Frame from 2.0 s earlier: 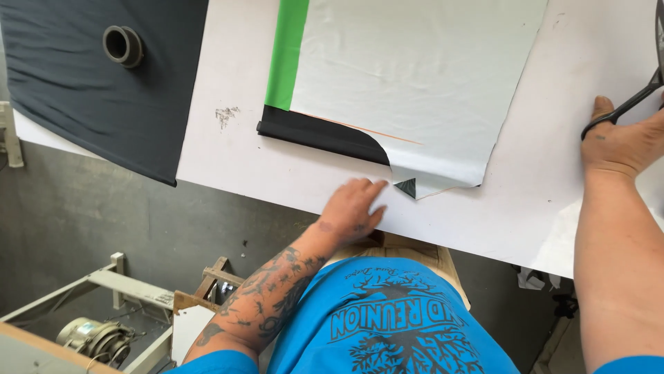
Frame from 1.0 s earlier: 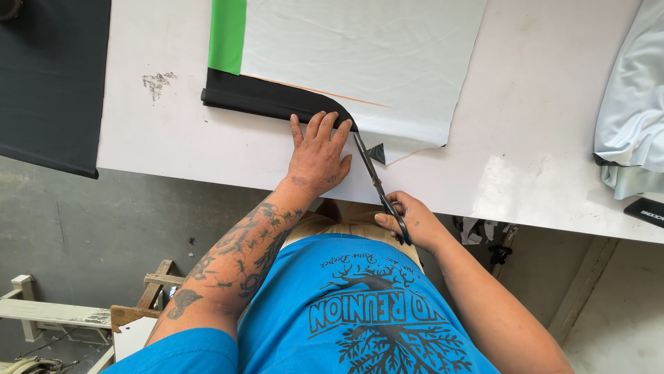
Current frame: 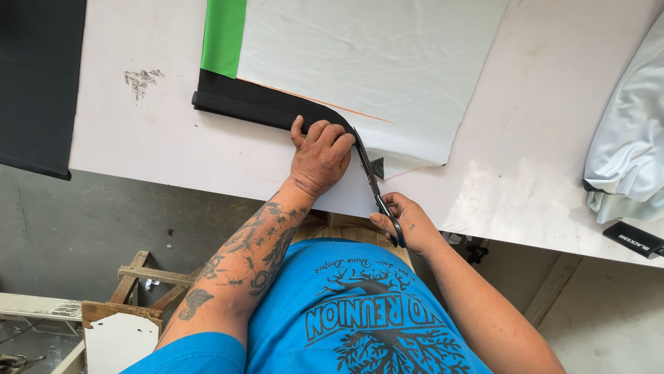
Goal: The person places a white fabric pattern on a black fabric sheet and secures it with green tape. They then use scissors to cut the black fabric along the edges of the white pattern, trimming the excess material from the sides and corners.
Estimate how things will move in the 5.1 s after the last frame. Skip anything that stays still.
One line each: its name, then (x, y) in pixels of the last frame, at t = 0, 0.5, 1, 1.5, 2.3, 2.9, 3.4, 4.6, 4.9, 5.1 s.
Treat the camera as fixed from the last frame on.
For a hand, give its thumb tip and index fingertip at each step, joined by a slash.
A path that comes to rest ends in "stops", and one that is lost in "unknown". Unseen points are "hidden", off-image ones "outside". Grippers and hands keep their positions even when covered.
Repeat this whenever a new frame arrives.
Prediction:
black-handled tailor's scissors: (375, 187) (384, 178) (387, 164) (391, 141) (357, 110) (312, 91) (290, 86) (528, 191) stops
folded black fabric strip with curved end: (272, 107) (274, 107) (272, 107) (265, 104) (260, 103) (265, 99) (261, 99) (210, 123) stops
white fabric panel with green stripe and dark patterned underside: (351, 64) (351, 64) (351, 64) (351, 64) (351, 64) (351, 64) (351, 64) (389, 31) (404, 36) (422, 17)
left hand: (346, 146)/(346, 146) (348, 144)/(347, 147) (348, 140)/(349, 145) (350, 135)/(349, 142) (352, 136)/(351, 140) (358, 137)/(357, 139) (358, 134)/(359, 137) (358, 182)/(363, 169) (376, 154)/(378, 146) (409, 84)/(419, 60)
right hand: (370, 215)/(378, 207) (384, 208)/(388, 199) (394, 195)/(400, 185) (402, 173)/(406, 159) (381, 139)/(384, 121) (332, 120)/(340, 104) (309, 113)/(318, 96) (494, 206)/(520, 209) (498, 211)/(521, 214) (501, 216)/(518, 212)

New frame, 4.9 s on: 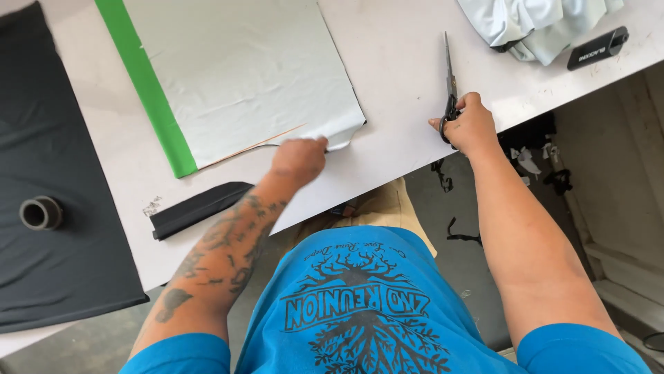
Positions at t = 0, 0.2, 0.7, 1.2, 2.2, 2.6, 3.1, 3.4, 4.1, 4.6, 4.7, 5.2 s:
black-handled tailor's scissors: (452, 91) (449, 91) (461, 99) (427, 124) (395, 112) (392, 116) (358, 130) (329, 148) (424, 115) (418, 118) (416, 117) (412, 112)
white fabric panel with green stripe and dark patterned underside: (237, 73) (226, 57) (247, 18) (264, 21) stops
left hand: (317, 154)/(317, 148) (284, 94)/(277, 76) (343, 143)/(332, 127) (331, 125)/(327, 119) (351, 121)/(332, 109) (355, 124)/(330, 108) (358, 123)/(331, 106) (357, 122)/(331, 106) (349, 120)/(336, 110) (335, 102)/(333, 108) (335, 99)/(334, 106) (332, 99)/(333, 102)
right hand: (435, 123)/(460, 112) (443, 126)/(457, 112) (473, 129)/(473, 106) (456, 147)/(447, 118) (432, 126)/(409, 103) (426, 121)/(412, 109) (389, 144)/(370, 125) (348, 160)/(331, 155) (453, 141)/(445, 107) (448, 141)/(438, 110) (446, 140)/(436, 110) (445, 132)/(432, 102)

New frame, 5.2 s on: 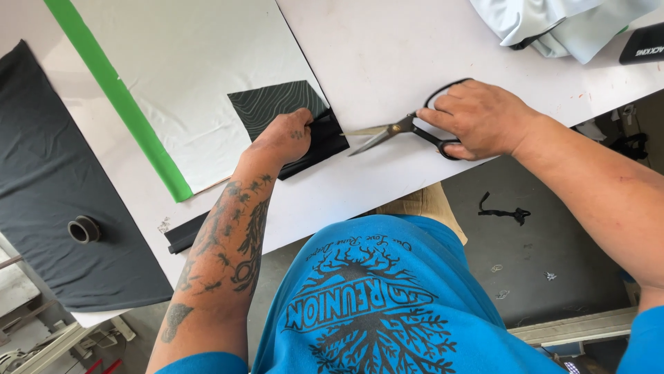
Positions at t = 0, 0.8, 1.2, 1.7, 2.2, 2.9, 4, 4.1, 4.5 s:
black-handled tailor's scissors: (403, 126) (383, 125) (374, 132) (377, 134) (378, 135) (302, 177) (404, 130) (397, 129) (374, 127)
left hand: (303, 127)/(309, 124) (304, 130)/(310, 125) (307, 133)/(310, 126) (331, 141)/(310, 125) (338, 143)/(311, 121) (340, 144)/(310, 121) (320, 144)/(315, 138) (322, 138)/(315, 135) (332, 137)/(315, 127)
right hand: (443, 147)/(426, 113) (425, 145)/(404, 114) (421, 148)/(391, 122) (425, 149)/(395, 123) (419, 147)/(396, 130) (322, 187)/(317, 185) (443, 154)/(429, 120) (439, 151)/(423, 119) (420, 139)/(392, 113)

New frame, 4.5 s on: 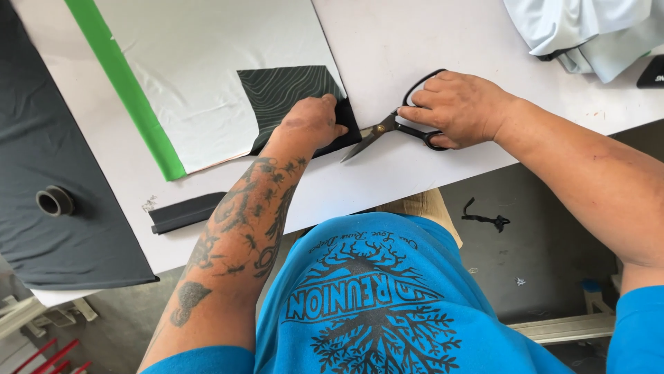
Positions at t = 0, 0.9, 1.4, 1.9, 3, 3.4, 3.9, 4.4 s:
black-handled tailor's scissors: (387, 125) (356, 148) (357, 180) (477, 68) (458, 87) stops
folded black fabric strip with curved end: (188, 212) (188, 212) (188, 212) (193, 219) (172, 221) (172, 225) (171, 225) (174, 220)
left hand: (343, 130)/(325, 118) (352, 137)/(330, 112) (311, 134)/(304, 129) (189, 204)/(191, 200) (138, 222)/(139, 222) (131, 224)/(133, 227) (134, 229)/(125, 232) (133, 229)/(140, 237)
right hand: (432, 142)/(408, 113) (395, 160)/(374, 143) (396, 194)/(380, 176) (477, 117)/(491, 82) (510, 215)/(533, 194) (504, 216)/(523, 191) (476, 203)/(493, 179) (506, 217)/(522, 199)

